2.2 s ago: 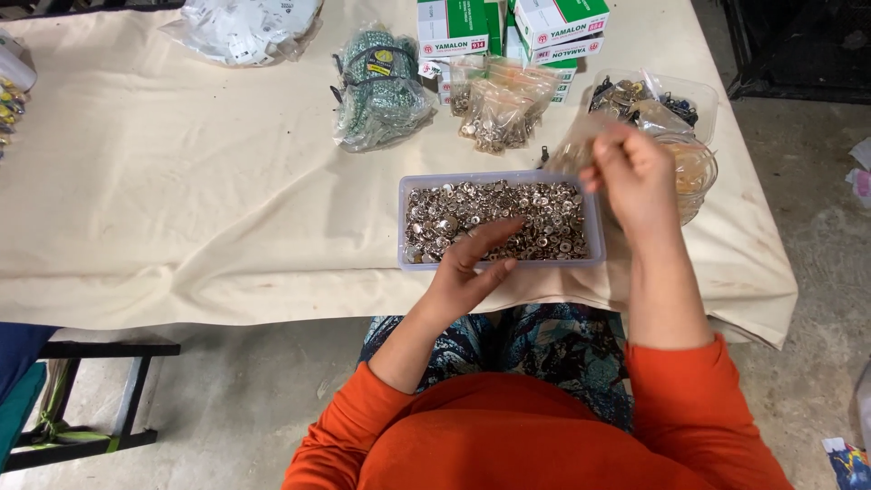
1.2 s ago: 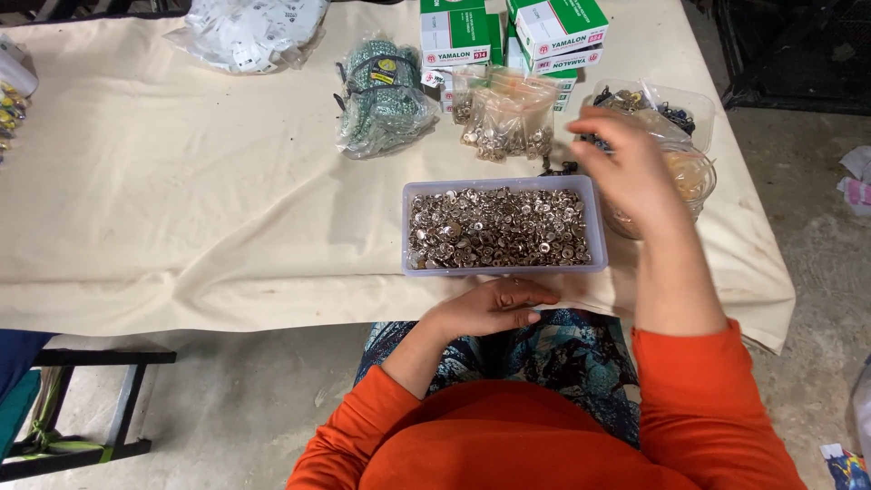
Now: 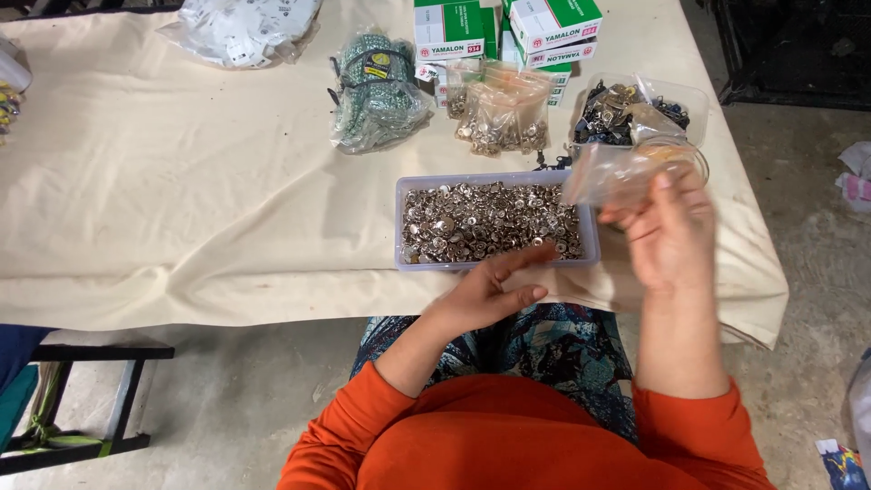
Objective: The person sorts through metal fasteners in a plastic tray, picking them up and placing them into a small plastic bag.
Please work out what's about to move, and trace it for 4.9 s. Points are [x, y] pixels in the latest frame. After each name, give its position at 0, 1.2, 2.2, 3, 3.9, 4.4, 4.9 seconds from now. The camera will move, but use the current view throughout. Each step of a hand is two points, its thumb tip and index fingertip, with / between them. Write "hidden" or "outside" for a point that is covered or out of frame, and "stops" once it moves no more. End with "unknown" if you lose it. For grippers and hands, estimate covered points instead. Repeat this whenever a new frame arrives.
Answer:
small clear zip bag: [612, 178] [523, 259] [488, 260] [465, 220] [490, 223] [483, 218] [482, 220]
left hand: [541, 296]/[554, 246] [518, 254]/[536, 228] [502, 279]/[510, 247] [480, 244]/[466, 191] [511, 239]/[499, 196] [507, 233]/[491, 191] [505, 234]/[491, 194]
right hand: [657, 176]/[657, 183] [522, 268]/[512, 254] [532, 263]/[511, 252] [497, 224]/[494, 219] [518, 194]/[510, 188] [519, 213]/[508, 193] [525, 212]/[520, 208]

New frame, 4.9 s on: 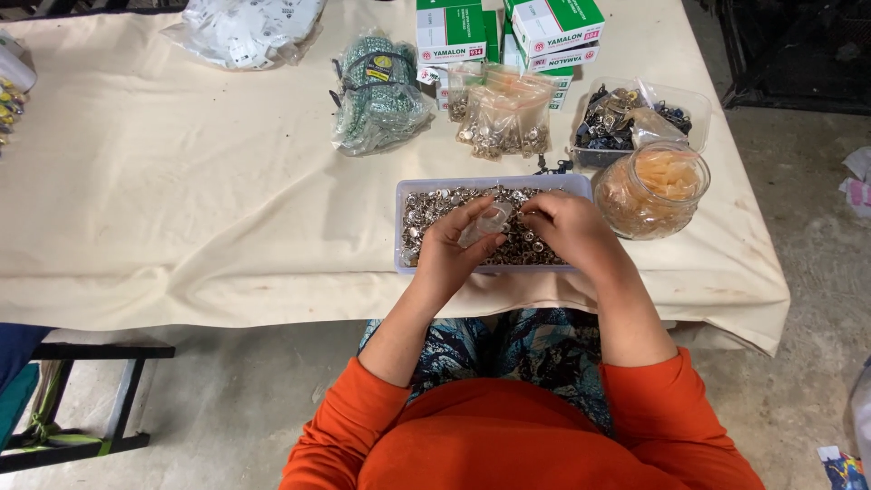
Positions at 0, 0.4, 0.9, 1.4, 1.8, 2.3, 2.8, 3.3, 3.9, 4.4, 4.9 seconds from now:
silver snap fastener: [520, 215] [531, 195] [503, 200] hidden hidden hidden hidden hidden hidden hidden hidden
silver snap fastener: hidden hidden hidden hidden hidden hidden hidden hidden [518, 213] [502, 203] [505, 210]
right hand: [526, 217]/[521, 213] [541, 199]/[531, 194] [516, 203]/[508, 200] [507, 204]/[499, 198] [476, 249]/[487, 230] [521, 197]/[515, 193] [511, 196]/[511, 187] [517, 200]/[507, 188] [524, 211]/[518, 202] [511, 203]/[503, 198] [515, 204]/[503, 200]

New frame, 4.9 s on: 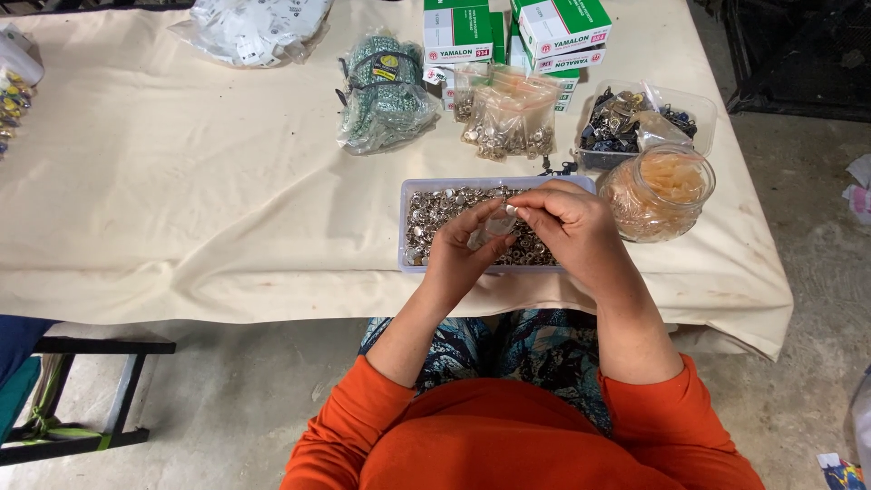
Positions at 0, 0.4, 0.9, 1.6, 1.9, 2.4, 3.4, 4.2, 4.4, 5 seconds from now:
small clear zip bag: [493, 227] [486, 221] [485, 222] [494, 229] [494, 228] [477, 216] [489, 229] [490, 230] [490, 230] [497, 233]
silver snap fastener: hidden hidden [513, 215] [512, 209] [519, 297] [519, 297] [578, 234] hidden hidden hidden
left hand: [516, 241]/[502, 201] [509, 237]/[494, 196] [508, 237]/[494, 197] [515, 242]/[502, 202] [517, 241]/[505, 206] [500, 232]/[485, 192] [512, 243]/[497, 203] [514, 245]/[501, 204] [514, 245]/[501, 205] [523, 250]/[510, 208]
right hand: [521, 204]/[509, 200] [530, 196]/[517, 193] [515, 220]/[510, 209] [522, 208]/[514, 203] [522, 207]/[514, 201] [527, 251]/[519, 248] [569, 243]/[577, 236] [520, 244]/[519, 235] [522, 226]/[520, 224] [524, 211]/[520, 208]

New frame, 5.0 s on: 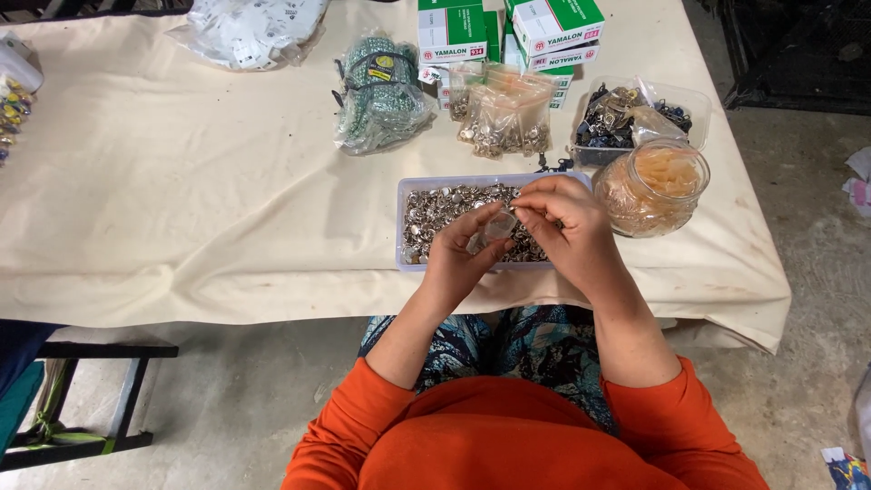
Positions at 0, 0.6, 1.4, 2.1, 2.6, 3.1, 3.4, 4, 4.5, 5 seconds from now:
small clear zip bag: [493, 230] [460, 213] [462, 220] [488, 230] [488, 230] [490, 230] [491, 233] [489, 229] stops
left hand: [519, 247]/[505, 205] [478, 226]/[462, 184] [485, 234]/[466, 193] [509, 245]/[496, 207] [510, 246]/[497, 208] [512, 246]/[499, 208] [510, 246]/[499, 211] [509, 246]/[496, 209] stops
right hand: [517, 207]/[514, 205] [460, 245]/[467, 240] [534, 211]/[531, 201] [514, 211]/[509, 198] [528, 225]/[526, 219] [533, 198]/[525, 196] [500, 213]/[497, 206] [526, 231]/[524, 224] [527, 228]/[528, 224] [541, 200]/[525, 189]

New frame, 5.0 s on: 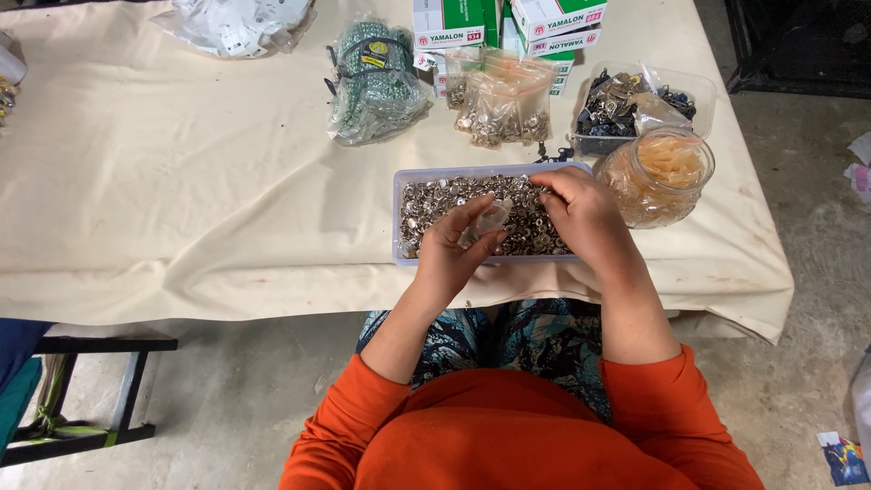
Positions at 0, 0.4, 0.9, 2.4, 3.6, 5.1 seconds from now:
small clear zip bag: [486, 220] [488, 224] [490, 224] [457, 213] [479, 223] [492, 228]
left hand: [509, 238]/[493, 199] [509, 241]/[496, 201] [511, 242]/[497, 207] [476, 226]/[460, 187] [498, 240]/[484, 197] [514, 244]/[501, 205]
right hand: [542, 192]/[526, 181] [545, 194]/[536, 187] [548, 196]/[532, 182] [473, 294]/[475, 291] [527, 220]/[525, 214] [544, 192]/[542, 186]

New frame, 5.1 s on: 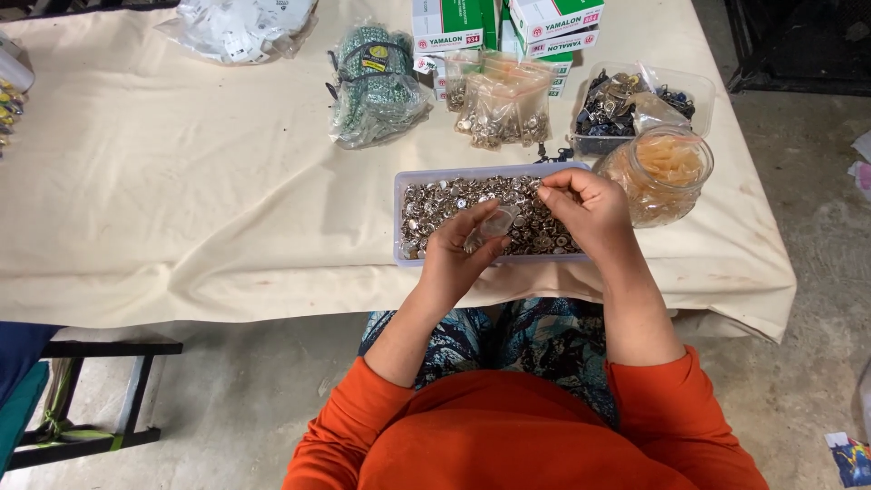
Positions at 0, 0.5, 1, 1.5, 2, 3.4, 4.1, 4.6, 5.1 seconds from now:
right hand: [542, 191]/[541, 186] [521, 195]/[515, 191] [501, 209]/[501, 202] [528, 225]/[531, 218] [531, 201]/[530, 197] [518, 195]/[512, 195] [532, 196]/[525, 197] [521, 205]/[518, 201] [530, 218]/[526, 217]

